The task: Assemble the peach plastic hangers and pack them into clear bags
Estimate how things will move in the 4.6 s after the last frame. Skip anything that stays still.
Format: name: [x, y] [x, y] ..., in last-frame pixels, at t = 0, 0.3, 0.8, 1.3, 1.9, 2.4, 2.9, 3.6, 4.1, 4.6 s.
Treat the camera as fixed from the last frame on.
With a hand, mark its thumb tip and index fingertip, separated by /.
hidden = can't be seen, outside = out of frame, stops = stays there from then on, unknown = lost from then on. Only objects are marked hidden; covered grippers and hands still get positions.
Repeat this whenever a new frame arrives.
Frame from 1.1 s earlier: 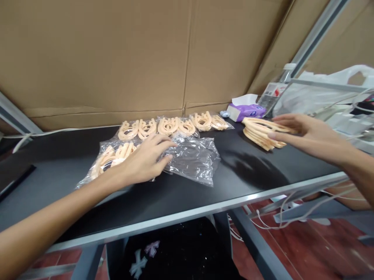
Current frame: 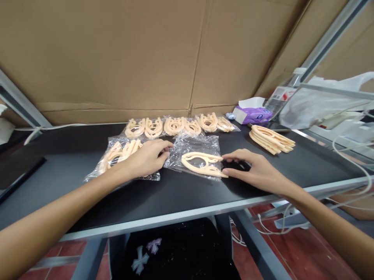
peach folding hanger: [203, 164] [195, 163] [188, 158] [194, 166] stops
peach folding hanger: [272, 135] [272, 135] [272, 135] [273, 134] [225, 158] [194, 157] [194, 157] hidden hidden hidden
peach folding hanger: [272, 138] [272, 138] [272, 138] [272, 138] [272, 138] [272, 138] [272, 137] [194, 154] stops
left hand: [168, 152]/[174, 149] [173, 152]/[175, 148] [175, 151]/[176, 151] [176, 151]/[176, 150] [172, 151]/[179, 139] [178, 154]/[179, 147] [177, 154]/[181, 139] stops
right hand: [222, 170]/[221, 161] [206, 171]/[203, 166] [202, 167]/[201, 171] [267, 138]/[276, 133] [229, 171]/[230, 150] [261, 142]/[273, 131] [269, 143]/[278, 132] [217, 162]/[217, 136] [268, 142]/[277, 134] [273, 151]/[287, 138]

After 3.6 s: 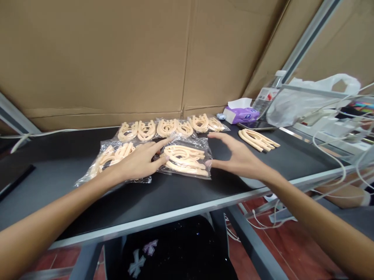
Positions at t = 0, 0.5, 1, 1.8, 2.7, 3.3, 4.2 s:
clear plastic bag: [185, 157] [187, 158] [186, 157] [185, 156] [179, 149] [178, 151] [180, 153]
peach folding hanger: [259, 138] [256, 137] [255, 141] [185, 151] hidden hidden hidden
peach folding hanger: [257, 142] [257, 142] [255, 141] [253, 141] [184, 148] [178, 147] [179, 148]
left hand: [169, 156]/[172, 136] [169, 156]/[172, 138] [169, 156]/[172, 138] [168, 156]/[172, 136] [164, 153]/[165, 136] [164, 155]/[165, 135] [128, 173]/[133, 153]
right hand: [207, 161]/[207, 136] [254, 140]/[263, 132] [258, 149]/[270, 135] [244, 149]/[254, 135] [204, 163]/[210, 147] [198, 158]/[206, 140] [185, 157]/[181, 147]

